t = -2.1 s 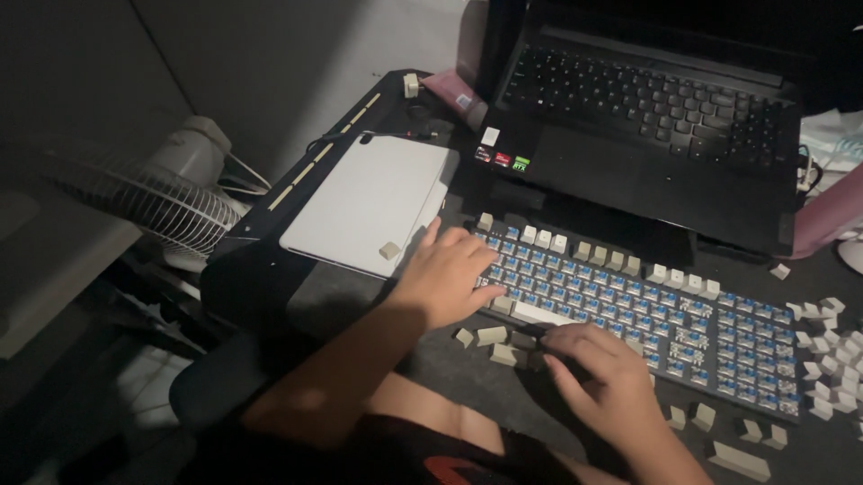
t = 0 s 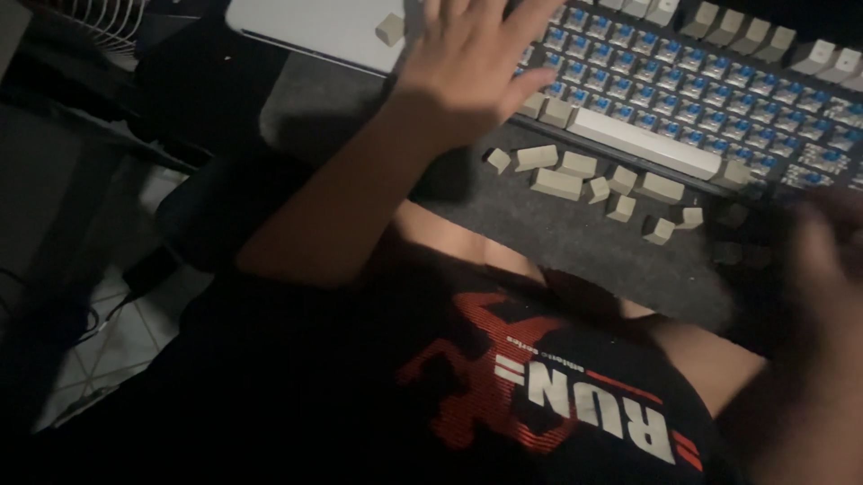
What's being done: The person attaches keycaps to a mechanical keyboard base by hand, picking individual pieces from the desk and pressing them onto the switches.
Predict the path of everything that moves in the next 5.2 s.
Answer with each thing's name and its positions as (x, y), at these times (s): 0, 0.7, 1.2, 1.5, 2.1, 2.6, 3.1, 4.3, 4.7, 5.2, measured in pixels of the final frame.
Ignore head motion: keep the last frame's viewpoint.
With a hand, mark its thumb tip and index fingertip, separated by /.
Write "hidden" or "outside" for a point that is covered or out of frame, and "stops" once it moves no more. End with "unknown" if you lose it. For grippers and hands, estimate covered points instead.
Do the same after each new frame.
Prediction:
medium-width beige keycap: (580, 164) (556, 101) (539, 59) (530, 34) (539, 29) (539, 24) stops
left hand: (549, 74)/outside (504, 62)/(543, 17) (504, 78)/(543, 31) (495, 47)/(538, 9) (504, 67)/(528, 58) (509, 72)/(547, 46) (493, 80)/(528, 49) (478, 55)/(515, 47) (486, 42)/(536, 25) (496, 48)/(539, 36)

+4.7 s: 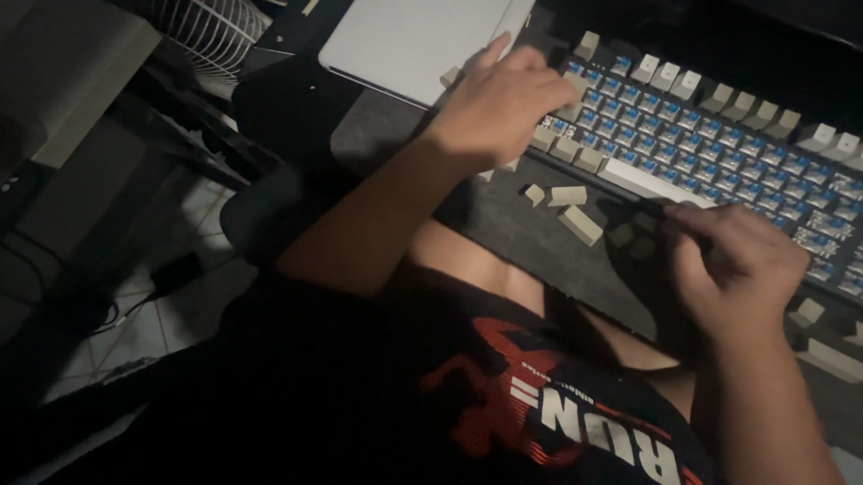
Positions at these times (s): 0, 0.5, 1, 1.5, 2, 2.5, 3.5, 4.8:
extra-long beige keycap: (833, 360) (833, 360) (833, 360) (833, 360) (833, 360) (788, 320) (574, 119) hidden
left hand: (533, 99)/(580, 89) (542, 105)/(582, 98) (562, 119)/(585, 99) (564, 132)/(567, 96) (523, 138)/(529, 102) (536, 113)/(542, 82) (551, 131)/(562, 120) (561, 136)/(594, 117)
right hand: (685, 230)/(678, 214) (744, 233)/(737, 219) outside outside outside (818, 348)/(825, 324) (595, 142)/(594, 128) (691, 185)/(697, 156)

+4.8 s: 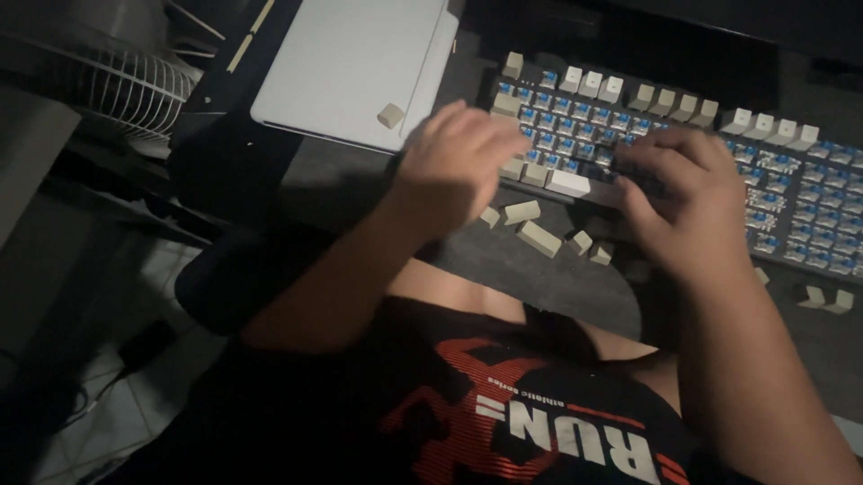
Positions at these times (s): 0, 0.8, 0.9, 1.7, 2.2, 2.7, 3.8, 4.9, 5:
extra-long beige keycap: hidden (509, 137) (509, 139) (521, 168) (577, 199) (606, 228) hidden hidden hidden
long beige shift keycap: hidden (459, 187) (459, 187) (459, 187) (475, 189) (447, 154) (496, 130) (508, 131) (505, 132)
left hand: (494, 159)/(521, 137) (488, 141)/(500, 127) (489, 140)/(499, 126) (372, 125)/(382, 105) (467, 198)/(472, 180) (451, 164)/(467, 131) (489, 138)/(489, 111) (495, 170)/(489, 127) (498, 176)/(489, 126)
right hand: (627, 190)/(627, 161) (537, 165)/(541, 132) (527, 160)/(529, 131) (549, 186)/(546, 164) (608, 226)/(609, 205) (633, 251)/(641, 234) (511, 150)/(510, 136) (541, 166)/(520, 143) (545, 165)/(522, 138)

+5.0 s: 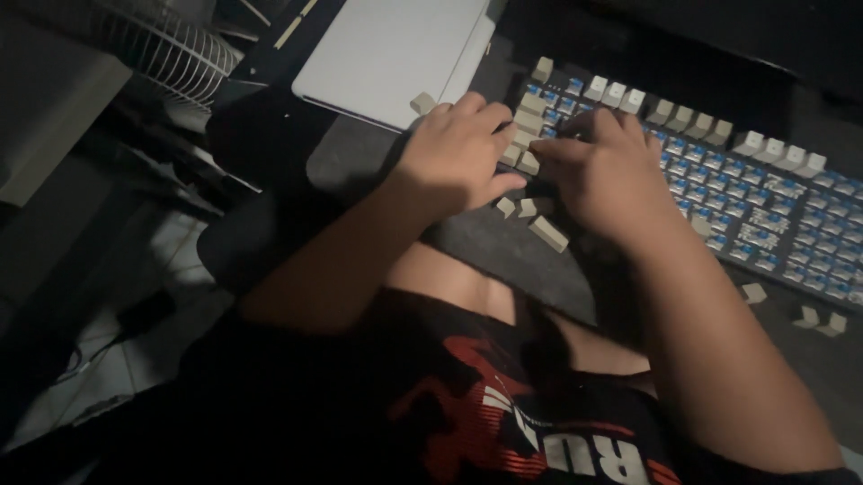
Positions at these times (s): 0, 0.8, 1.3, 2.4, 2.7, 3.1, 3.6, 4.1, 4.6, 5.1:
extra-long beige keycap: hidden (608, 229) hidden (773, 232) (824, 244) (850, 226) outside (851, 224) (777, 233) (783, 229)
left hand: (516, 180)/(511, 131) (533, 185)/(546, 138) (527, 189)/(540, 153) (526, 180)/(532, 148) (525, 177)/(529, 149) (525, 171)/(529, 147) (528, 165)/(531, 144) (531, 163)/(533, 145) (535, 164)/(537, 141) (535, 160)/(538, 138)
right hand: (562, 174)/(542, 145) (655, 248)/(652, 221) (629, 265)/(620, 243) (779, 268)/(784, 240) (811, 273)/(824, 236) (829, 264)/outside (843, 254)/outside (826, 254)/(862, 242) (771, 245)/(776, 230) (786, 255)/(764, 233)

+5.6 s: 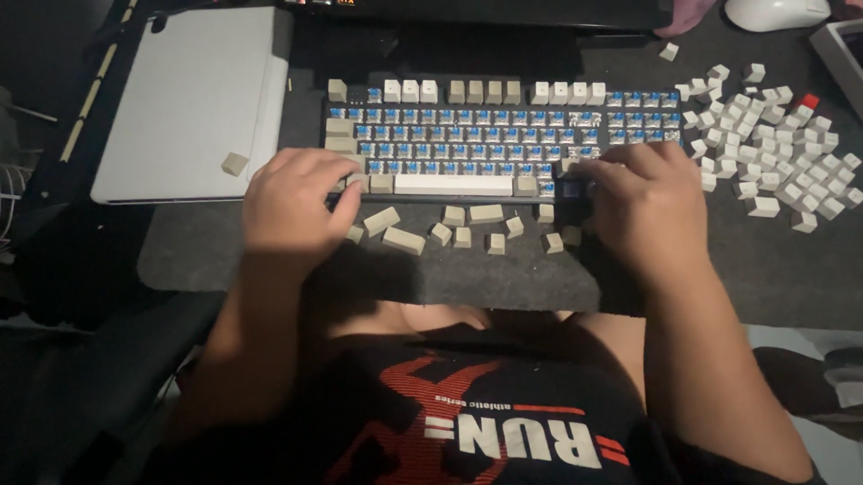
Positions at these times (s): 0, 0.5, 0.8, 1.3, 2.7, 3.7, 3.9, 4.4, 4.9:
long beige enter keycap: (403, 241) (403, 241) (403, 241) (403, 241) (415, 222) (580, 149) (580, 149) (581, 152) (566, 152)
left hand: (358, 185)/(353, 167) (350, 180)/(348, 160) (351, 179)/(349, 157) (353, 179)/(350, 156) (417, 232)/(425, 195) (417, 229)/(425, 191) (415, 228)/(423, 192) (401, 230)/(410, 195) (405, 232)/(414, 202)
right hand: (605, 189)/(585, 168) (604, 204)/(604, 146) (609, 208)/(618, 142) (625, 203)/(615, 163) (448, 251)/(440, 231) (614, 163)/(599, 156) (620, 163)/(596, 155) (607, 161)/(590, 157) (590, 170)/(569, 151)

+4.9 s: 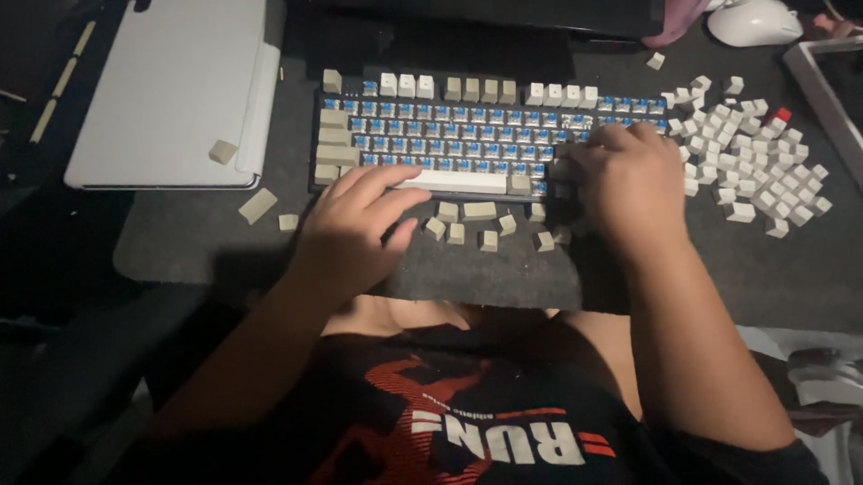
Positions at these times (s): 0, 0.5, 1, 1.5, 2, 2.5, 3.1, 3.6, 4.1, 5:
left hand: (410, 225)/(420, 194) (392, 220)/(401, 189) (389, 214)/(396, 186) (382, 213)/(384, 181) (374, 202)/(373, 174) (372, 200)/(370, 170) (383, 199)/(381, 164) (328, 172)/(322, 141) (307, 165)/(301, 135) (385, 171)/(382, 153)
right hand: (595, 170)/(575, 150) (625, 159)/(602, 138) (589, 184)/(586, 148) (565, 190)/(579, 154) (560, 202)/(587, 162) (560, 196)/(585, 162) (599, 188)/(598, 165) (611, 177)/(601, 169) (616, 189)/(611, 170) (648, 187)/(664, 147)

